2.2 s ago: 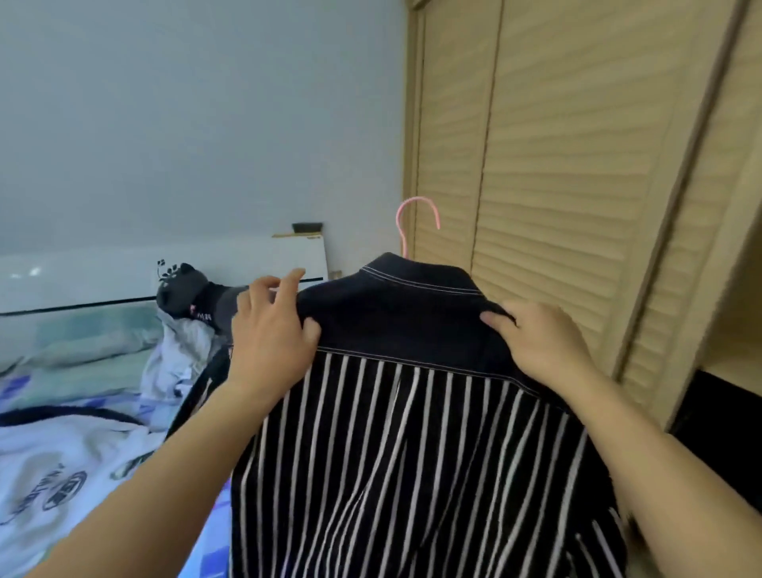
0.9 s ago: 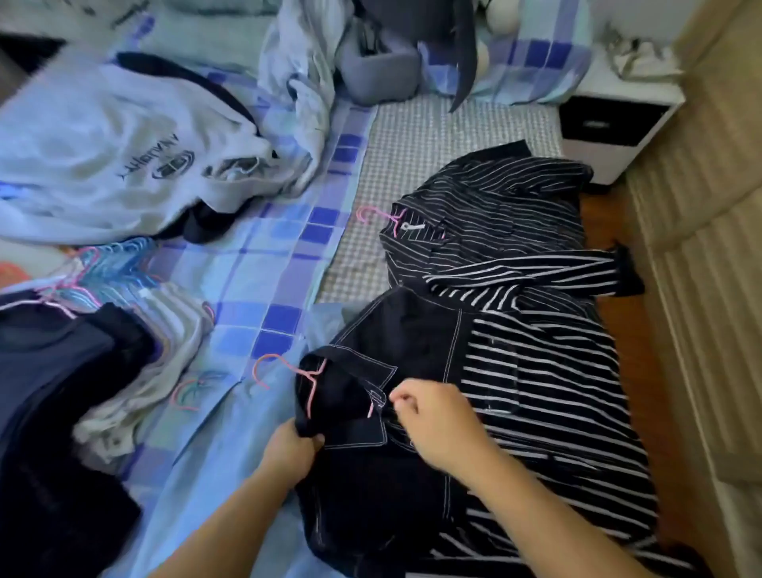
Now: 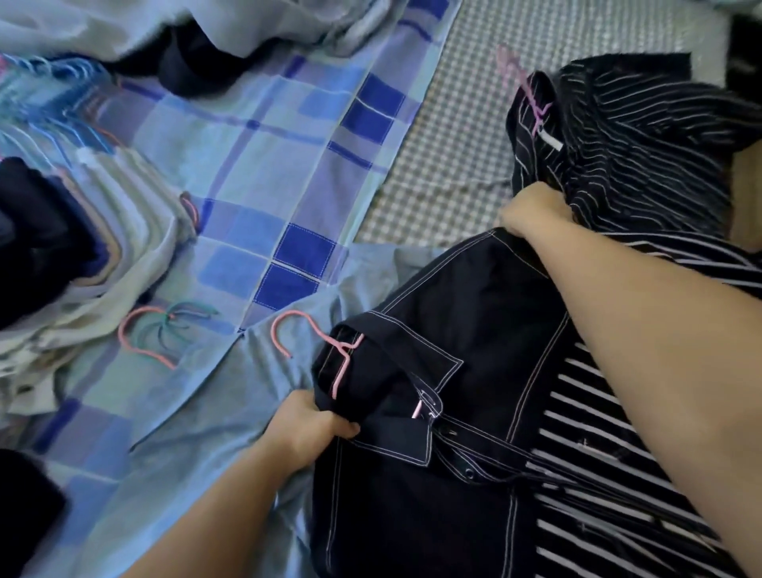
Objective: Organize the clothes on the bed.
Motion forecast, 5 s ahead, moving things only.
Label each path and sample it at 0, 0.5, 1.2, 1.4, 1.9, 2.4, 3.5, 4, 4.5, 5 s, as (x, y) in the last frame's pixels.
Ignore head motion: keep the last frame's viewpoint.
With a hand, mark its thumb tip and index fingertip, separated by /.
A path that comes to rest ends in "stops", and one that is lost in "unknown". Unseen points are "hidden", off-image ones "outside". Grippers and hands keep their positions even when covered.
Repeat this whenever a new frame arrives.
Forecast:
black shirt with wide white stripes and plain yoke: (524, 429) (613, 513) outside hidden outside outside (758, 376) stops
black pinstriped shirt bunch on pink hangers: (631, 155) outside hidden hidden hidden hidden (682, 128) stops
light blue tie-dye shirt on pink hanger: (214, 441) (214, 441) (214, 441) (214, 441) (214, 441) (214, 441) (416, 531) outside outside hidden
left hand: (356, 437)/(349, 432) (393, 476)/(387, 472) unknown
right hand: (516, 214)/(530, 207) outside unknown

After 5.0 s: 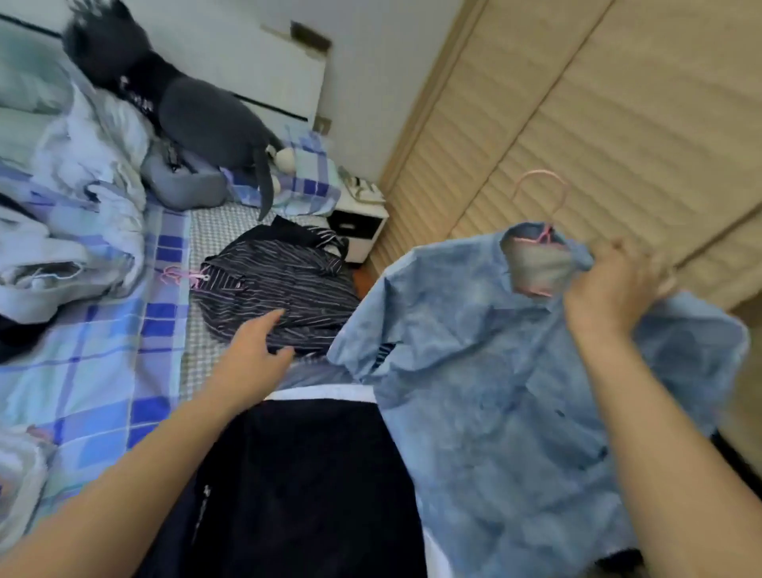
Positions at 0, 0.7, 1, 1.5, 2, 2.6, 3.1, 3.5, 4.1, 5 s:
black shirt with wide white stripes and plain yoke: (373, 347) (373, 347) (373, 347) hidden hidden hidden hidden (351, 341) (440, 335) (471, 379)
black pinstriped shirt bunch on pink hangers: (286, 286) (286, 286) (286, 286) (287, 297) (268, 283) (287, 280) (288, 286) (332, 299) (473, 356) (451, 389)
light blue tie-dye shirt on pink hanger: (524, 393) (285, 362) (188, 475) (242, 456) (234, 439) (233, 445) (240, 444) (224, 455) (301, 395) (434, 393)
left hand: (278, 362)/(270, 324) (160, 273)/(190, 257) outside (196, 457)/(177, 448) (197, 455)/(178, 446) (194, 457)/(175, 452) (196, 458)/(177, 452) (192, 463)/(173, 457) (306, 326)/(307, 309) (552, 266)/(514, 261)
right hand: (583, 290)/(580, 276) (227, 93)/(218, 50) (276, 370)/(267, 355) (250, 338)/(249, 326) (224, 318)/(235, 300) (248, 308)/(248, 297) (237, 309)/(241, 286) (293, 279)/(299, 265) (493, 297)/(489, 298) (562, 372)/(526, 334)

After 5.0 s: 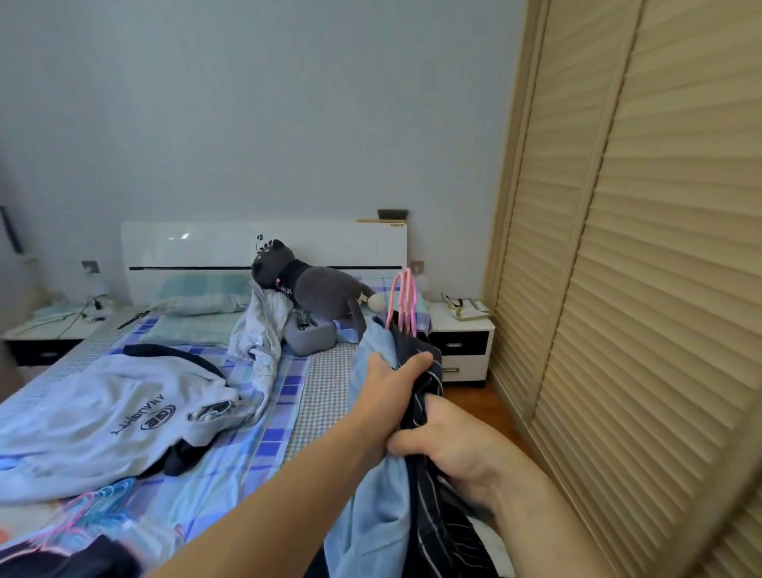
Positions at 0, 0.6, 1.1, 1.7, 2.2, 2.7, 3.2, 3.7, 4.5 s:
black shirt with wide white stripes and plain yoke: (423, 489) (422, 394) (569, 445) (712, 417) (494, 468) (424, 482) stops
black pinstriped shirt bunch on pink hangers: (446, 512) (438, 409) (577, 477) outside (509, 398) (378, 417) stops
light blue tie-dye shirt on pink hanger: (375, 501) (380, 467) (485, 373) (632, 355) (446, 422) (373, 488) stops
black RECTANGLE top on blue hanger: (436, 568) (436, 568) (436, 568) (436, 568) (436, 568) outside outside outside outside
white sweatshirt on blue hanger: (448, 531) (448, 531) (448, 531) (448, 531) (448, 531) (448, 531) (448, 531) (448, 531) outside
left hand: (428, 354)/(409, 356) (434, 270)/(416, 279) (702, 110)/(720, 103) (402, 261)/(404, 264) (283, 455)/(282, 452) outside outside outside outside
right hand: (388, 451)/(379, 418) (413, 461)/(408, 423) (556, 286)/(553, 289) (631, 218)/(642, 214) (407, 305)/(421, 301) (331, 511)/(332, 496) outside outside outside

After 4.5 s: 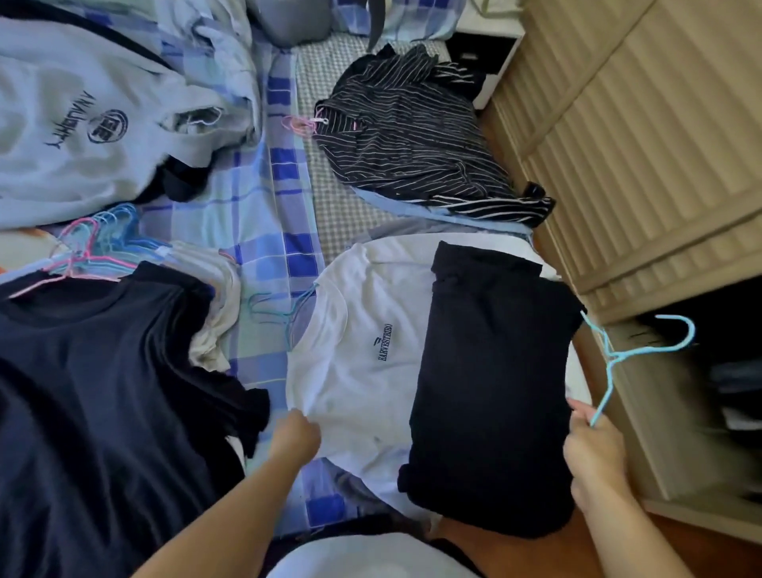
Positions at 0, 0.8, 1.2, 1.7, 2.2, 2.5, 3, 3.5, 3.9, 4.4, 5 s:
black RECTANGLE top on blue hanger: (494, 387) (471, 395) (487, 361) (518, 372) (596, 449) outside hidden hidden hidden hidden hidden
white sweatshirt on blue hanger: (369, 358) (367, 358) (426, 327) (444, 356) (437, 409) (463, 386) outside outside outside outside (501, 210)
left hand: (314, 421)/(309, 420) (301, 410)/(295, 400) (420, 448)/(429, 421) (425, 438)/(440, 431) (540, 345)/(552, 351) (754, 431)/outside unknown
right hand: (574, 413)/(558, 397) (535, 426)/(517, 410) (488, 377)/(475, 361) (453, 398)/(449, 389) (489, 432)/(487, 433) (620, 468)/(641, 518) unknown

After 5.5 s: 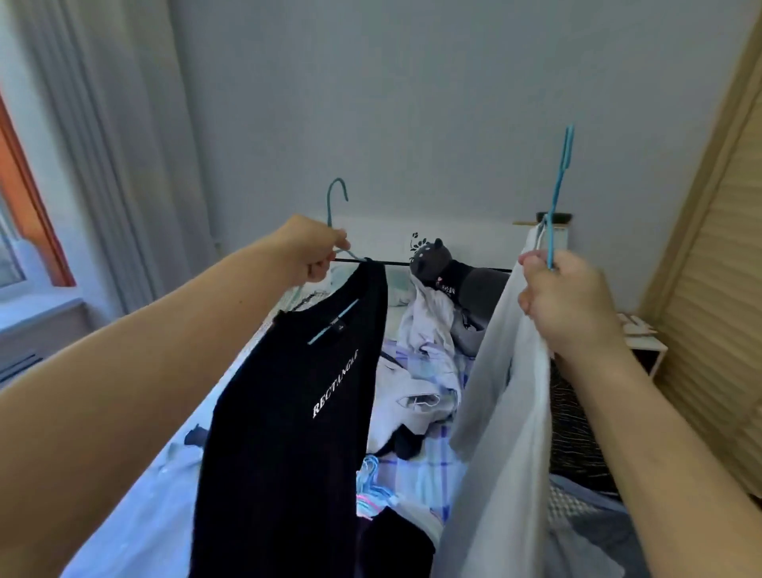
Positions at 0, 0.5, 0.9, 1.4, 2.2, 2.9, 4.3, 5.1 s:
black RECTANGLE top on blue hanger: (292, 429) (285, 408) (258, 385) (164, 355) (497, 311) (419, 543) outside outside
white sweatshirt on blue hanger: (506, 441) (315, 424) (321, 405) (431, 318) (299, 380) outside outside outside
grey TRUESELF top on lavender hanger: (589, 542) (589, 542) (589, 542) (589, 542) (589, 542) (589, 542) outside hidden
left hand: (342, 237)/(344, 254) (331, 217)/(342, 224) (267, 208)/(280, 216) (240, 143)/(256, 160) (330, 163)/(311, 195) (398, 539)/(388, 564) outside outside
right hand: (537, 256)/(522, 269) (314, 267)/(302, 272) (327, 249)/(320, 264) (454, 121)/(454, 129) (390, 243)/(402, 253) outside outside unknown

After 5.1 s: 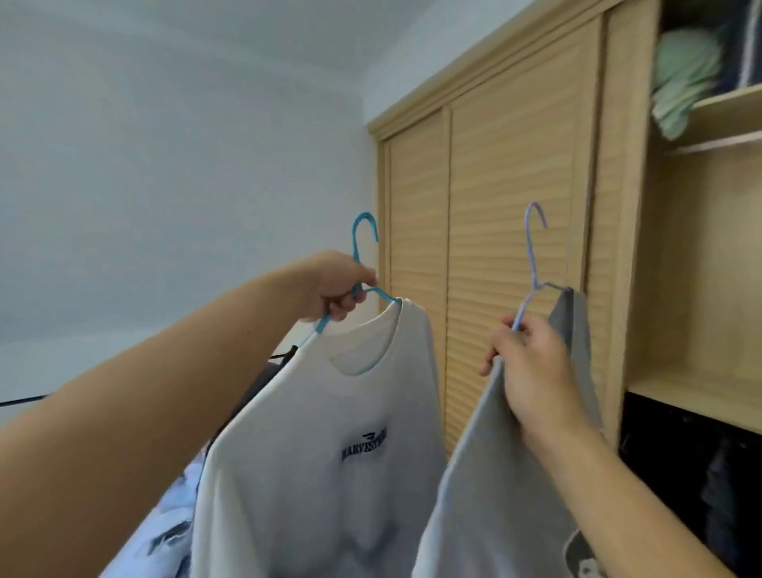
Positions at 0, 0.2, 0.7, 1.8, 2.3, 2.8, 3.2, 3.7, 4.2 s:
black RECTANGLE top on blue hanger: (256, 387) (347, 438) hidden hidden hidden outside outside outside outside
white sweatshirt on blue hanger: (333, 465) (382, 408) (524, 350) (275, 458) (35, 512) outside outside outside outside
grey TRUESELF top on lavender hanger: (512, 489) (535, 477) (530, 513) outside outside outside outside outside outside
left hand: (369, 283)/(370, 288) (434, 301)/(439, 299) (509, 300)/(499, 308) (211, 424)/(180, 437) (26, 529)/(42, 462) outside outside outside outside
right hand: (494, 331)/(491, 327) (426, 356)/(426, 358) (453, 344)/(459, 336) (342, 462)/(368, 461) unknown

